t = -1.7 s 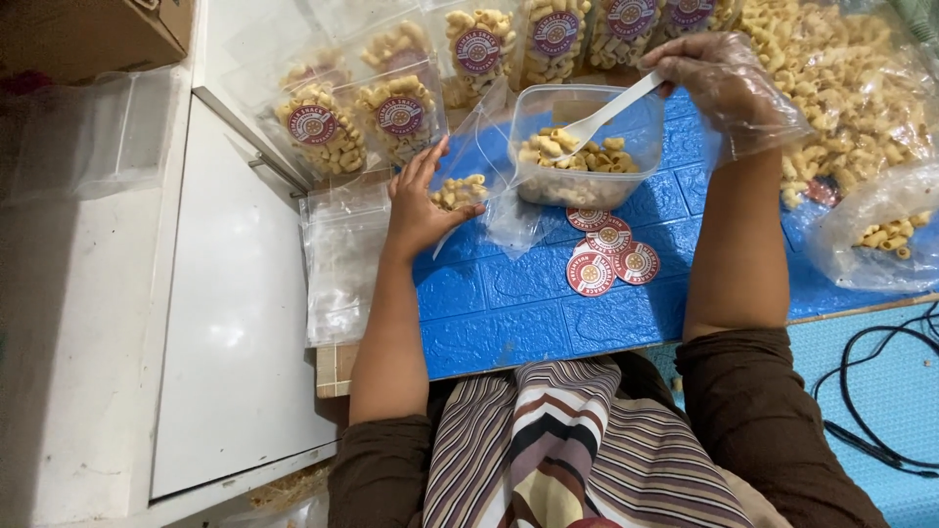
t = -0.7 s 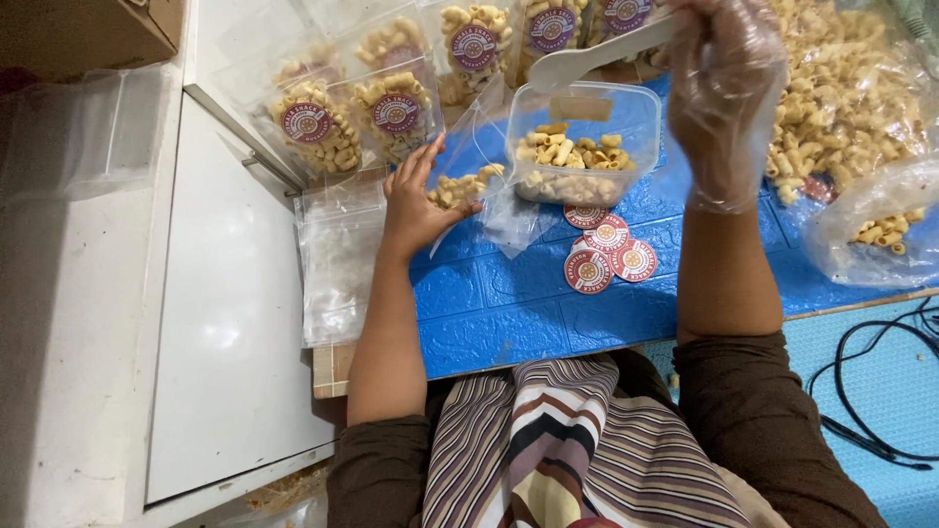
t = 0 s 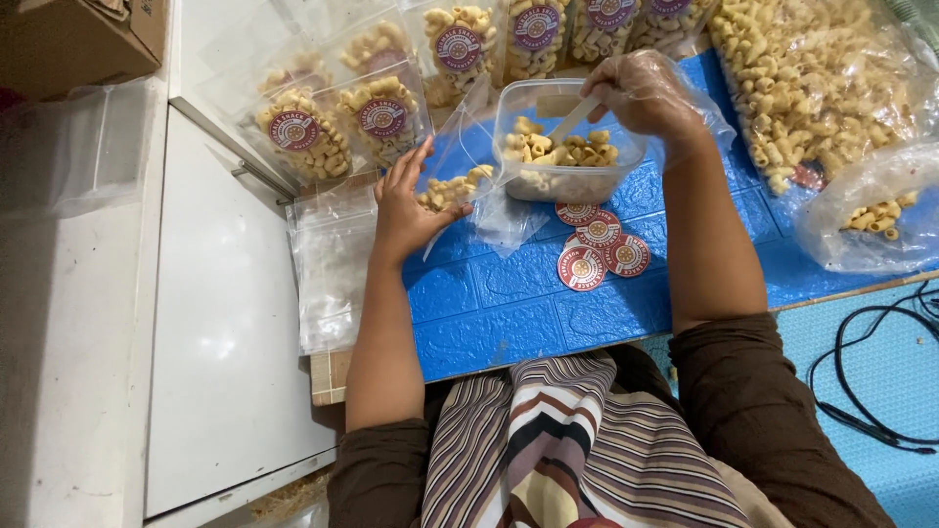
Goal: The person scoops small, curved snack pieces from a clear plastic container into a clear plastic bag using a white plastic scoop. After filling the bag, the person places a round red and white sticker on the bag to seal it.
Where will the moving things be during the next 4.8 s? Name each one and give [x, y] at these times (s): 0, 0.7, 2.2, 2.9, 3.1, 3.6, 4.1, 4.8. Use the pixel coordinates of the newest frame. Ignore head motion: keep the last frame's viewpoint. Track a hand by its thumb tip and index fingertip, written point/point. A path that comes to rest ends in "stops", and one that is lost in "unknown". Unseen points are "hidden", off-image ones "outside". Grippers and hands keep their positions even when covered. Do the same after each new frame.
white plastic scoop: [574, 117] [586, 112] [601, 46] [599, 113] [587, 119] [578, 120] [589, 102] [573, 118]
clear unlabeled zip bag of snacks: [459, 161] [459, 160] [411, 169] [402, 169] [427, 162] [440, 156] [448, 159] [449, 158]
left hand: [474, 210]/[431, 137] [473, 212]/[431, 138] [424, 193]/[410, 136] [421, 187]/[402, 136] [447, 194]/[410, 137] [458, 196]/[414, 130] stops
right hand: [594, 90]/[583, 97] [625, 70]/[613, 75] [686, 3]/[676, 14] [632, 63]/[618, 73] [605, 83]/[596, 90] [617, 78]/[599, 82] [640, 58]/[627, 60] [609, 82]/[593, 87]

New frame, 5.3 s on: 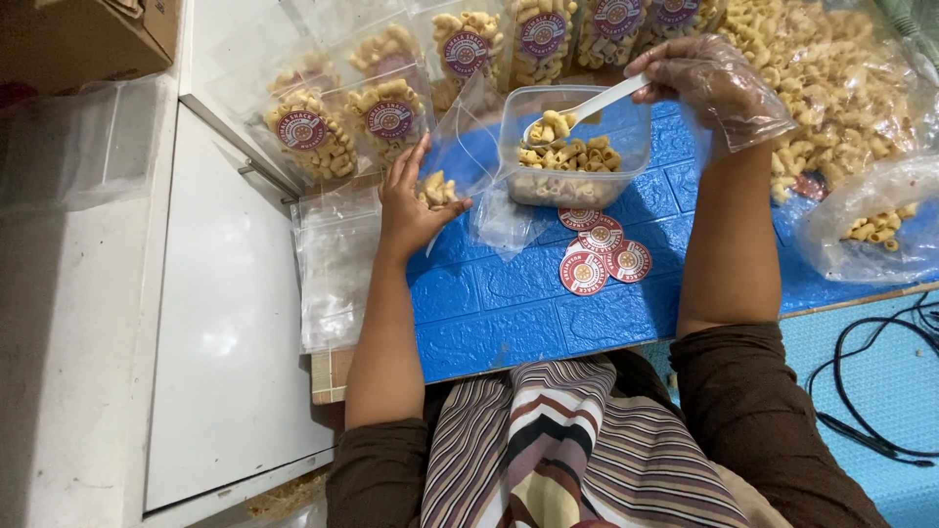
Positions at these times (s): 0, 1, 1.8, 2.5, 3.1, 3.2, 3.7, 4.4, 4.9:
white plastic scoop: [590, 107] [554, 68] [623, 70] [577, 122] [589, 110] [592, 106] [622, 79] [555, 84] [510, 144]
clear unlabeled zip bag of snacks: [456, 161] [477, 134] [463, 134] [467, 150] [466, 150] [466, 150] [466, 151] [479, 149] [480, 162]
left hand: [472, 203]/[425, 134] [494, 176]/[459, 93] [475, 175]/[445, 107] [478, 185]/[450, 112] [479, 188]/[450, 114] [479, 188]/[450, 114] [479, 188]/[446, 112] [493, 192]/[467, 113] [495, 200]/[481, 122]
right hand: [644, 66]/[633, 69] [613, 25]/[604, 31] [691, 21]/[677, 26] [602, 94]/[589, 101] [639, 71]/[626, 74] [644, 67]/[631, 70] [698, 35]/[683, 31] [617, 42]/[606, 48] [553, 92]/[549, 102]

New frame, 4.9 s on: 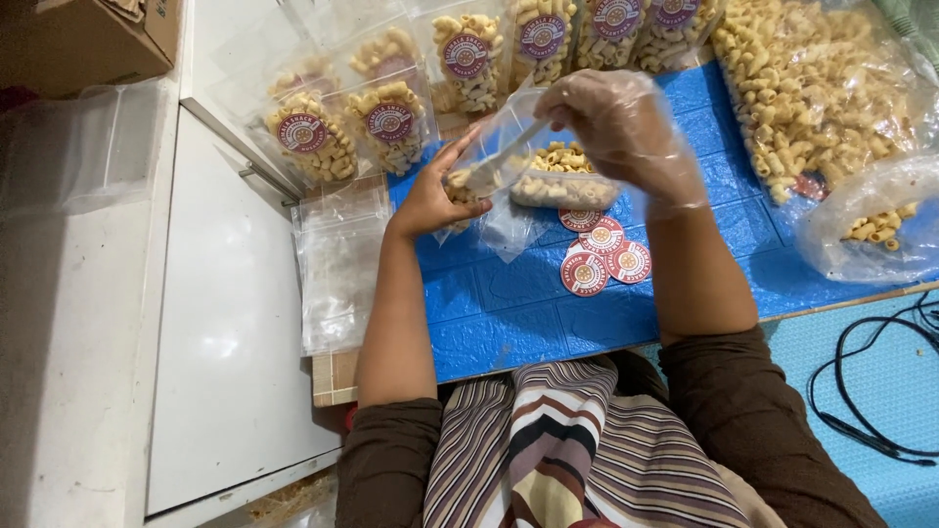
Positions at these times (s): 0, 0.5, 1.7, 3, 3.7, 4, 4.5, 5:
white plastic scoop: [508, 150] [499, 133] [494, 116] [492, 120] [584, 118] [570, 131] [581, 118] [605, 76]
clear unlabeled zip bag of snacks: [478, 167] [473, 170] [466, 164] [455, 164] [448, 151] [445, 156] [451, 172] [457, 173]
left hand: [493, 205]/[479, 127] [457, 188]/[460, 133] [464, 222]/[453, 179] [457, 217]/[450, 172] [448, 203]/[436, 154] [443, 213]/[433, 161] [438, 222]/[430, 167] [441, 222]/[427, 142]
right hand: [551, 98]/[547, 108] [541, 87]/[535, 96] [550, 69]/[544, 89] [551, 68]/[547, 84] [618, 72]/[609, 81] [591, 106]/[580, 115] [628, 80]/[611, 85] [673, 38]/[660, 38]

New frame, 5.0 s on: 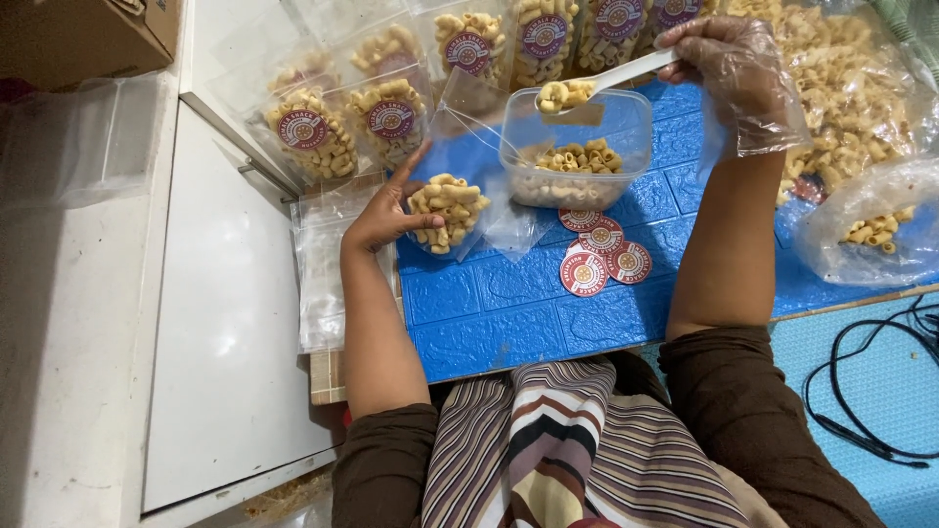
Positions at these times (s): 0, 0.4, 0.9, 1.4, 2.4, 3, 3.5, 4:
white plastic scoop: [607, 79] [592, 77] [545, 99] [616, 63] [574, 130] [596, 103] [588, 67] [571, 60]
left hand: [443, 223]/[429, 143] [449, 224]/[436, 142] [456, 225]/[445, 142] [448, 220]/[437, 147] [448, 219]/[440, 170] stops
right hand: [677, 43]/[663, 42] [665, 36]/[653, 32] [609, 44]/[589, 52] [686, 23]/[673, 24] [606, 94]/[592, 102] [654, 64]/[645, 65] [664, 26]/[650, 29] [650, 23]/[640, 26]

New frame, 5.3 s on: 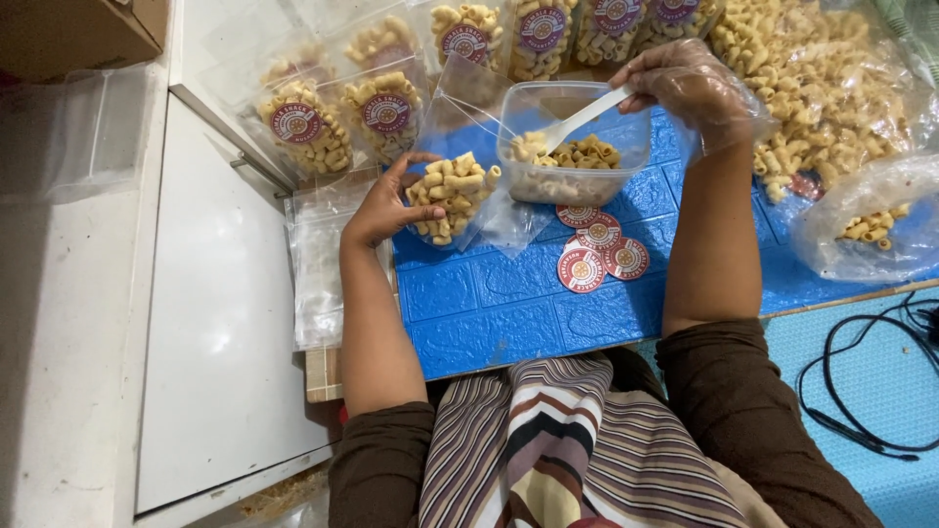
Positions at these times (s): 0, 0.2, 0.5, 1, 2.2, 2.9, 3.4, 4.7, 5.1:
white plastic scoop: [580, 117] [587, 109] [606, 72] [594, 68] [584, 114] [575, 128] [594, 107] [585, 92] [542, 99]
clear unlabeled zip bag of snacks: [459, 160] [459, 159] [459, 160] [463, 160] [467, 159] [465, 157] [461, 157] [484, 170] [490, 167]
left hand: [446, 213]/[439, 162] [445, 214]/[438, 163] [446, 215]/[440, 165] [450, 216]/[446, 165] [452, 213]/[446, 160] [450, 213]/[445, 159] [447, 212]/[442, 158] [461, 220]/[459, 151] [467, 217]/[464, 149]
right hand: [633, 83]/[614, 88] [644, 70]/[632, 73] [674, 43]/[663, 39] [671, 31]/[659, 30] [630, 56]/[609, 77] [605, 90]/[596, 99] [648, 65]/[637, 68] [653, 38]/[638, 40] [572, 81]/[575, 62]

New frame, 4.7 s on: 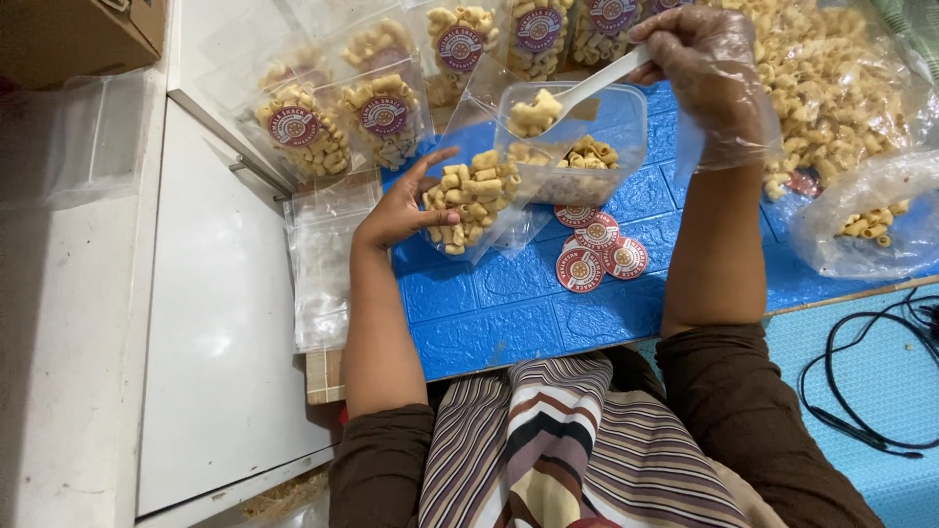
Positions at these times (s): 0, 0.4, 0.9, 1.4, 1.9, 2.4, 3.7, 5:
white plastic scoop: [581, 91] [537, 98] [571, 66] [544, 97] [588, 49] [618, 87] [560, 128] [621, 46]
clear unlabeled zip bag of snacks: [481, 170] [487, 168] [481, 159] [485, 163] [472, 151] [459, 146] [461, 149] [464, 156]
left hand: [459, 220]/[456, 152] [465, 217]/[461, 149] [461, 213]/[459, 148] [467, 217]/[464, 150] [454, 207]/[445, 144] [446, 200]/[433, 142] [447, 200]/[433, 141] [448, 208]/[439, 145]
right hand: [648, 37]/[633, 39] [568, 81]/[570, 61] [619, 30]/[603, 39] [579, 44]/[569, 57] outside [639, 25]/[629, 52] [580, 86]/[572, 99] [702, 17]/[685, 18]

